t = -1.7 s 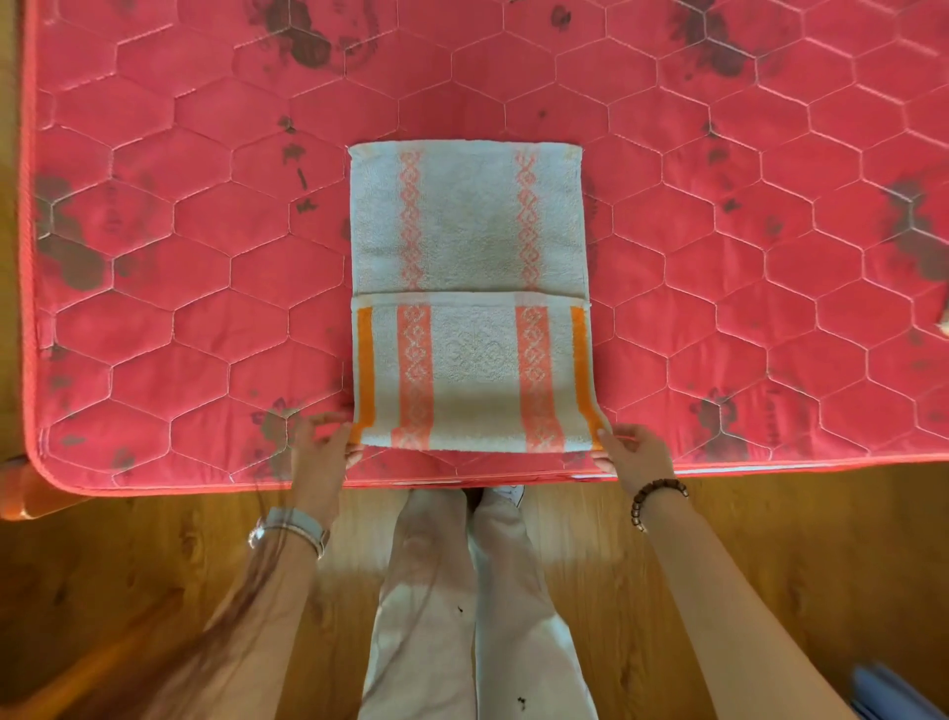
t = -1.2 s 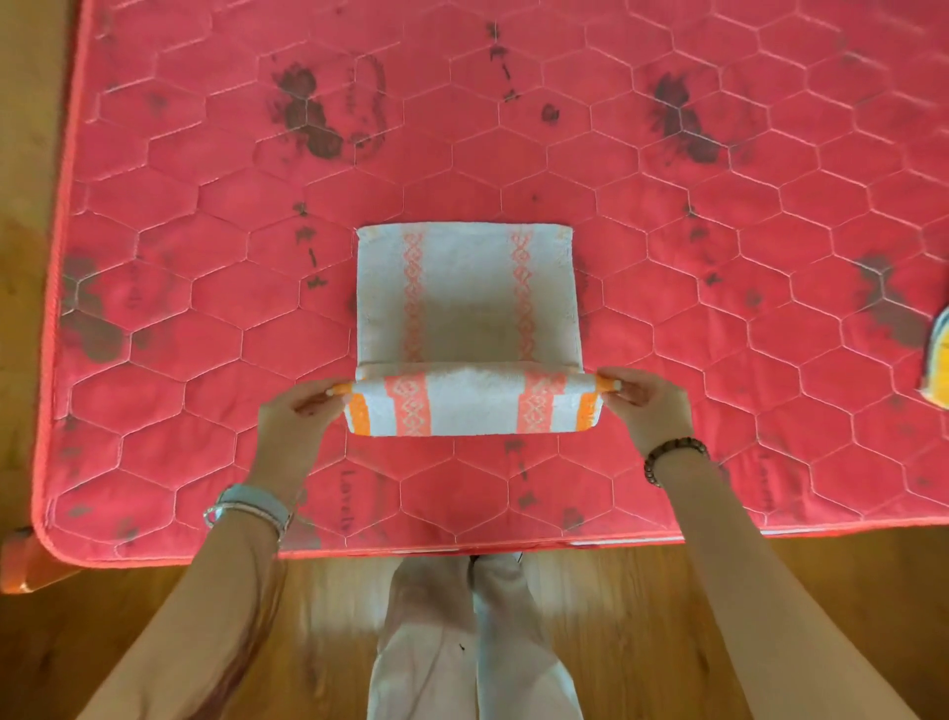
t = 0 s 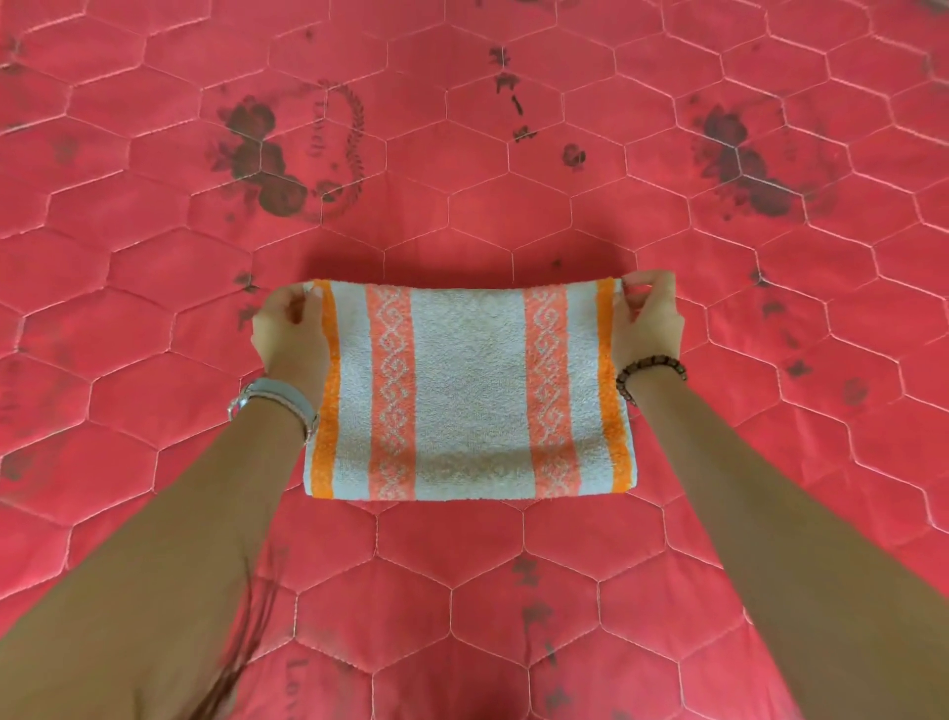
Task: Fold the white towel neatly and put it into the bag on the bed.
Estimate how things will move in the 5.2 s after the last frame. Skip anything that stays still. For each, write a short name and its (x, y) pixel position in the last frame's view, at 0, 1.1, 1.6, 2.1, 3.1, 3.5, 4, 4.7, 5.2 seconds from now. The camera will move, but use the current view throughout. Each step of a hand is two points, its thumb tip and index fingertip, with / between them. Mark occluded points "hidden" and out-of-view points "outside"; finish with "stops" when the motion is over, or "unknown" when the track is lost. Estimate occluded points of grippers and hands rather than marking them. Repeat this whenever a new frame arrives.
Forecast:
white towel with orange stripes: (470, 390) (470, 393) (468, 395) (471, 400) (482, 563) (478, 574) (482, 564) (482, 567) (515, 604)
left hand: (309, 289)/(311, 288) (416, 380)/(401, 329) (380, 463)/(350, 412) (330, 482)/(302, 455) (337, 666)/(314, 716) (313, 599)/(312, 583) (317, 474)/(326, 454) (343, 629)/(327, 599) (458, 679)/(445, 584)
right hand: (632, 298)/(633, 280) (500, 384)/(520, 328) unknown

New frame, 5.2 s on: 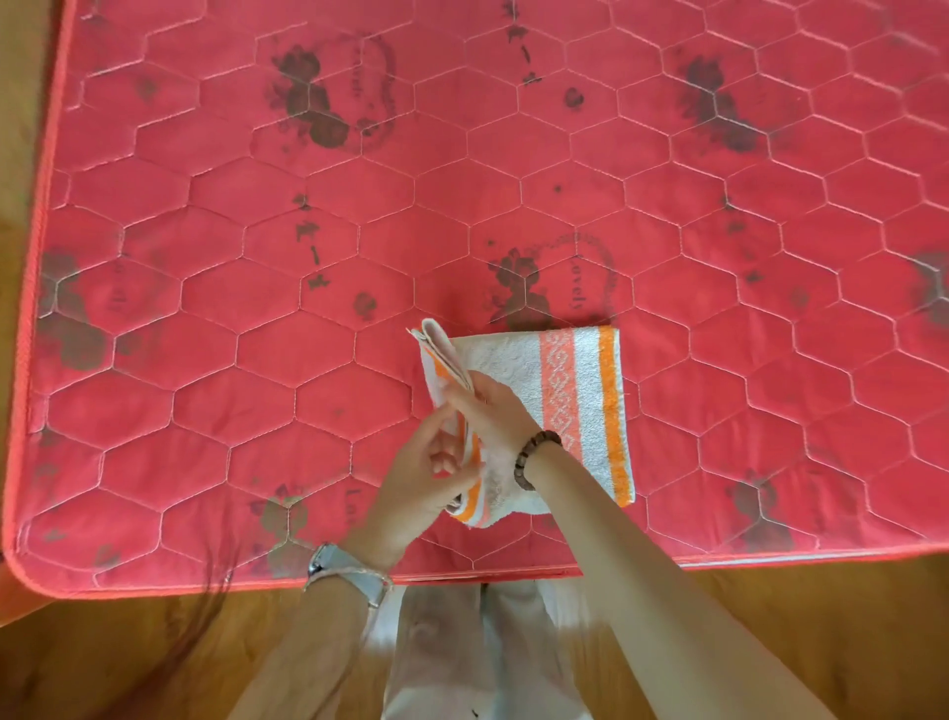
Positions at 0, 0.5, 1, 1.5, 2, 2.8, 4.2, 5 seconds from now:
white towel with orange stripes: (526, 419) (565, 423) (568, 419) (571, 420) (567, 421) (572, 427) (569, 425) (563, 428)
left hand: (485, 466)/(475, 409) (517, 447)/(494, 415) (539, 460)/(518, 440) (569, 525)/(521, 432) (522, 497)/(501, 455) (516, 480)/(497, 471) (558, 416)/(539, 368) (524, 434)/(494, 406)
right hand: (435, 382)/(439, 397) (616, 382)/(612, 354) (624, 373)/(630, 359) (618, 439)/(632, 421) (617, 445)/(632, 425) (571, 435)/(569, 395) (595, 395)/(613, 352) (620, 434)/(649, 424)

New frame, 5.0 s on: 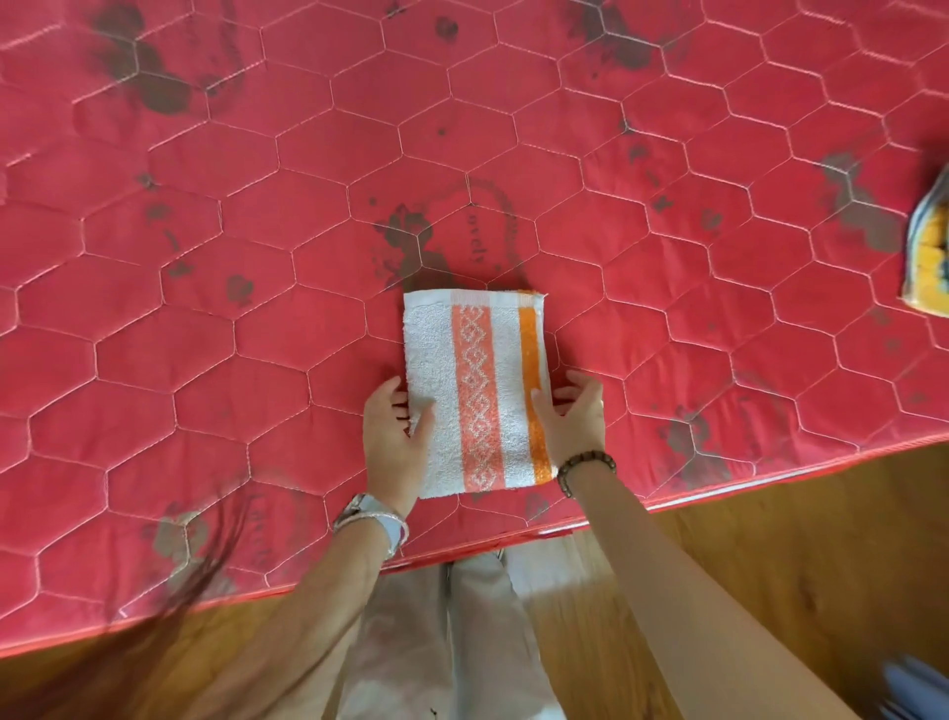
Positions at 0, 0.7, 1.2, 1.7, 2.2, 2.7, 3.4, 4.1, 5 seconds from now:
white towel with orange stripes: (476, 390) (476, 398) (457, 359) hidden hidden hidden hidden hidden hidden
left hand: (431, 403)/(398, 379) (422, 385)/(413, 384) (347, 328)/(331, 343) unknown
right hand: (536, 388)/(569, 373) (517, 383)/(531, 390) (550, 323)/(556, 317) unknown

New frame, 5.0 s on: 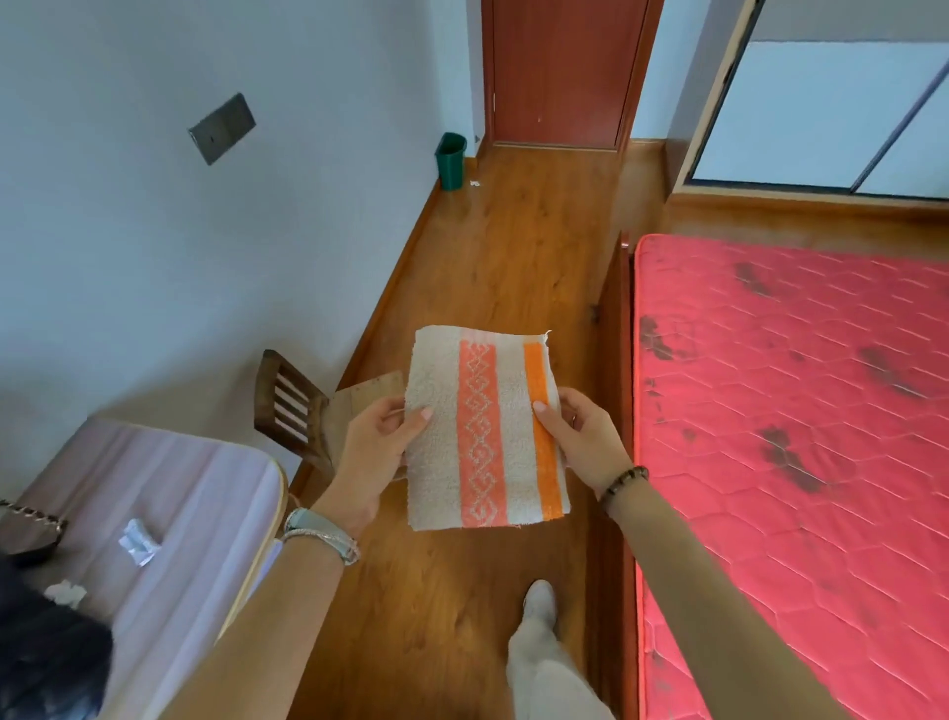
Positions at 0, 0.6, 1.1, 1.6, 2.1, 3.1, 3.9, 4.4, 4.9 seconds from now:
white towel with orange stripes: (483, 429) (553, 274) (552, 182) (552, 138) (591, 88) (626, 34) (671, 13) (742, 8) (808, 10)
left hand: (429, 404)/(423, 396) (514, 245)/(501, 248) (524, 159)/(519, 167) (530, 118)/(527, 128) (569, 71)/(566, 79) (616, 15)/(614, 25) outside/(662, 2) outside outside
right hand: (537, 400)/(534, 393) (603, 251)/(597, 259) (593, 164)/(589, 171) (590, 123)/(586, 126) (624, 72)/(621, 74) (655, 26)/(653, 29) (699, 4)/(697, 8) (769, 2)/(765, 8) (831, 8)/(827, 15)

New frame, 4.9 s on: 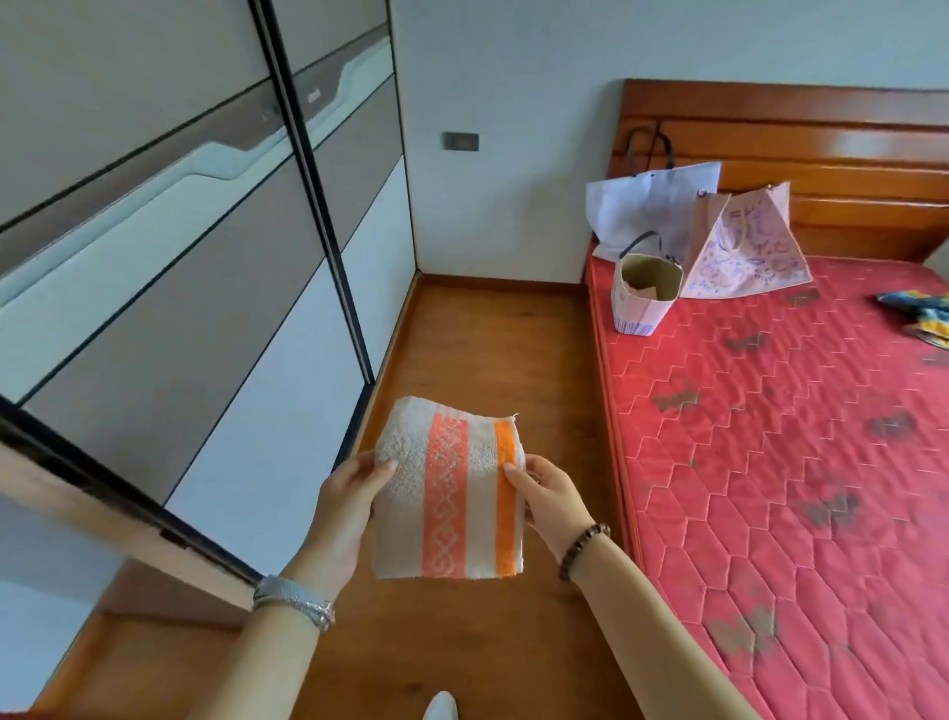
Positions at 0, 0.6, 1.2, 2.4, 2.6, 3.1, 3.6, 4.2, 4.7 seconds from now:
white towel with orange stripes: (448, 491) (503, 403) (594, 311) (600, 239) (614, 241) (650, 229) (678, 225) stops
left hand: (396, 463)/(400, 455) (465, 367)/(469, 367) (564, 281)/(563, 282) (586, 212)/(584, 221) (599, 215)/(596, 223) (635, 207)/(634, 217) (642, 209)/(645, 216) (674, 208)/(678, 228) (686, 208)/(686, 222)
right hand: (505, 462)/(499, 466) (554, 389)/(545, 396) (639, 305)/(628, 311) (636, 240)/(626, 247) (646, 244)/(636, 253) (673, 228)/(666, 237) (688, 222)/(685, 226) (674, 215)/(679, 232) (676, 231)/(669, 238)

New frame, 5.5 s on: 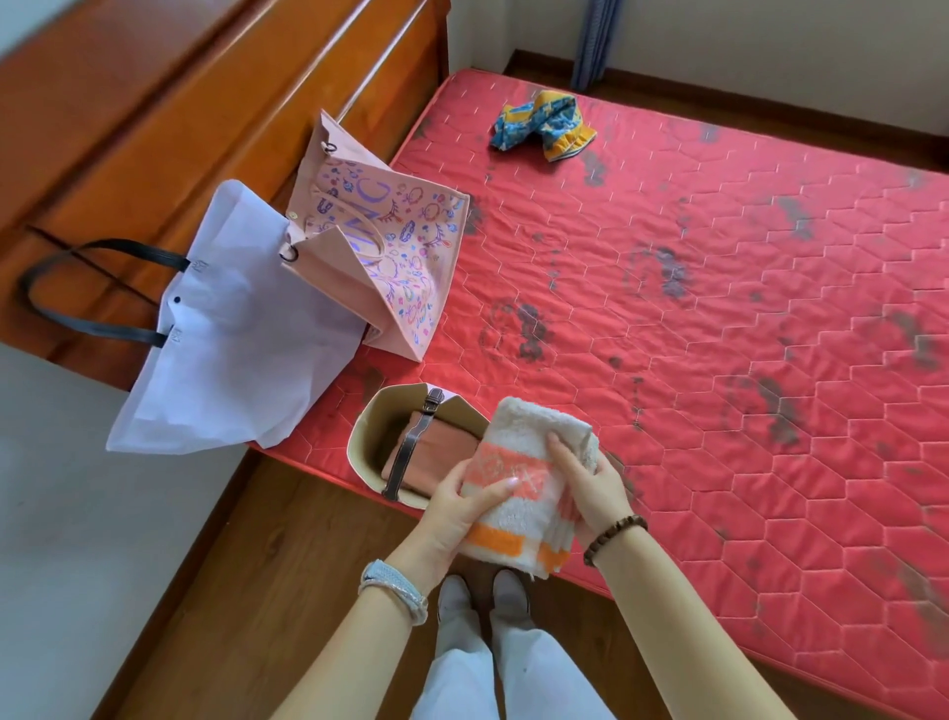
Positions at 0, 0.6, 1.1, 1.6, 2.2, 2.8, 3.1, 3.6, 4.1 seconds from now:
white towel with orange stripes: (526, 484) (519, 471) (506, 487) (451, 493) (501, 484) (442, 468) (427, 461) (429, 453) (430, 453)
left hand: (520, 486)/(504, 466) (494, 493)/(487, 467) (469, 487)/(464, 457) (410, 487)/(407, 468) (350, 413)/(362, 410) (399, 445)/(403, 451) (400, 439)/(413, 454) (400, 435)/(397, 430) (405, 436)/(401, 430)
right hand: (543, 440)/(545, 439) (544, 457)/(558, 460) (542, 485)/(521, 483) (475, 503)/(473, 480) (512, 500)/(522, 482) (447, 473)/(450, 472) (435, 462)/(437, 464) (451, 460)/(461, 463) (450, 454)/(465, 460)

